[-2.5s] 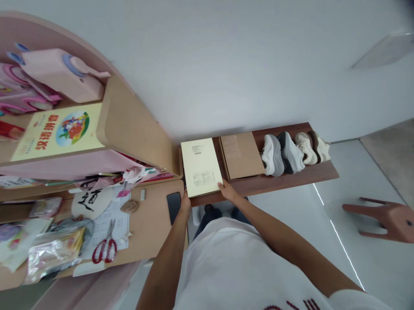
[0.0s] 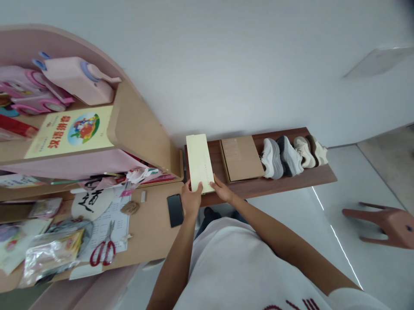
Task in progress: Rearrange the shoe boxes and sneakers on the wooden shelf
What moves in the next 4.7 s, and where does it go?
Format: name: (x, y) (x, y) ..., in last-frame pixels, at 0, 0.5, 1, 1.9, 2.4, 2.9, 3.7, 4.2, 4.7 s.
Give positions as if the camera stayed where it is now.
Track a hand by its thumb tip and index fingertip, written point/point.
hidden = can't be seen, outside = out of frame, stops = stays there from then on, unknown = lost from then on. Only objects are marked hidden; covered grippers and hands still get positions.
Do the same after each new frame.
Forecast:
left hand: (201, 184)/(192, 181) (196, 181)/(191, 180) (192, 181)/(196, 183) (183, 185)/(181, 182) (185, 185)/(182, 182) (187, 185)/(185, 182) (225, 170)/(224, 170) (227, 169)/(226, 167) (226, 168)/(228, 168)
right hand: (209, 181)/(208, 173) (209, 180)/(209, 172) (216, 179)/(214, 170) (217, 175)/(216, 170) unknown

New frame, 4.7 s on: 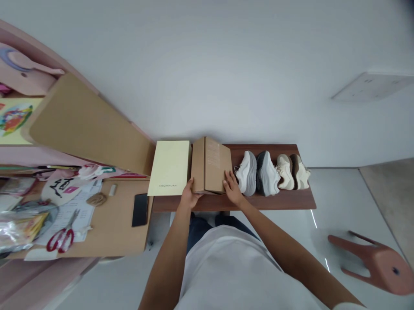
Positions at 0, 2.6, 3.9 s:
left hand: (193, 178)/(198, 177) (192, 181)/(191, 174) (206, 186)/(198, 174)

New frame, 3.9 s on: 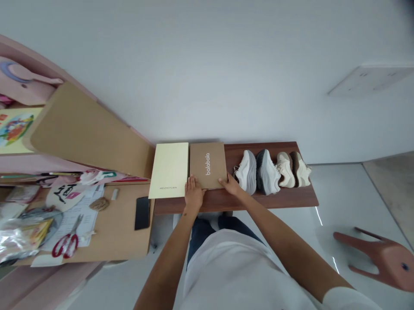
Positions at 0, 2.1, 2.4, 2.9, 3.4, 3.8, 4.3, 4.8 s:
white sneaker with grey sole: (246, 171) (238, 161) stops
white sneaker with grey sole: (268, 172) (268, 172) (268, 169) (259, 168) (253, 160) stops
cream sneaker with brown sole: (301, 170) (301, 170) (301, 170) (301, 170) (301, 170) (301, 170) (301, 167) (296, 161)
left hand: (206, 187)/(198, 176) (243, 181)/(243, 180) (243, 182)/(242, 178) (243, 184)/(241, 177) (243, 184)/(241, 180) (243, 183)/(240, 176) (280, 188)/(278, 178) (280, 184)/(279, 180)
right hand: (220, 179)/(222, 172) (245, 178)/(240, 172) (262, 179)/(258, 173) (263, 186)/(266, 183) (254, 177)/(255, 175) (253, 179)/(253, 176) (301, 178)/(298, 172) unknown

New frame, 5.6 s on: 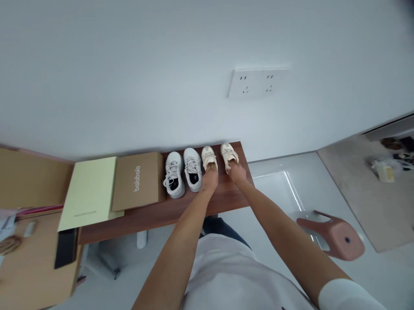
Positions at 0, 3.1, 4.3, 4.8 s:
white sneaker with grey sole: (174, 174) (174, 174) (186, 188) (184, 191)
white sneaker with grey sole: (193, 169) (193, 169) (211, 187) (209, 189)
cream sneaker with brown sole: (209, 160) (227, 175) stops
cream sneaker with brown sole: (229, 157) (243, 173) stops
left hand: (213, 176)/(215, 163) (220, 191)/(214, 186) (181, 206)/(182, 202) (118, 213)/(115, 207)
right hand: (228, 170)/(228, 166) (255, 185)/(255, 185) (222, 204)/(222, 200) (155, 197)/(161, 192)

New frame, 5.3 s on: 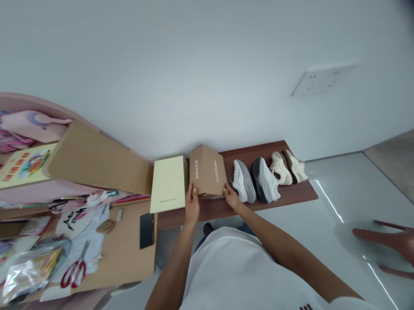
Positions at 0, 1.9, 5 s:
pale yellow shoe box: (169, 183) (167, 192) (173, 188)
brown cardboard shoe box: (207, 171) (214, 186) (214, 186)
left hand: (196, 190)/(191, 184) (159, 220)/(153, 212) (158, 204)/(164, 204)
right hand: (222, 186)/(221, 184) (179, 202)/(176, 203) (182, 204)/(187, 193)

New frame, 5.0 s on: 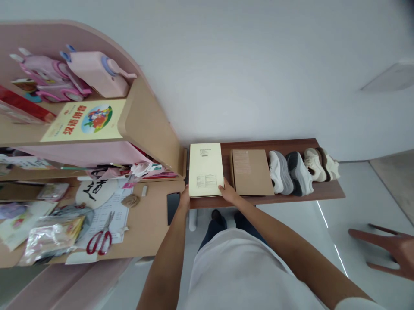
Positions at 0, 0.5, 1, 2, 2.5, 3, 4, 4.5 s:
left hand: (190, 184)/(194, 185) (191, 182)/(189, 181) (192, 178)/(184, 176) (192, 177)/(197, 174) (200, 184)/(201, 184) (195, 181)/(200, 184) (190, 180)/(185, 177) (195, 186)/(189, 181)
right hand: (218, 186)/(220, 177) (217, 185)/(218, 174) (213, 184)/(215, 172) (210, 178)/(216, 169) (215, 180)/(215, 170) (217, 177)/(214, 168) (217, 173)/(213, 175) unknown

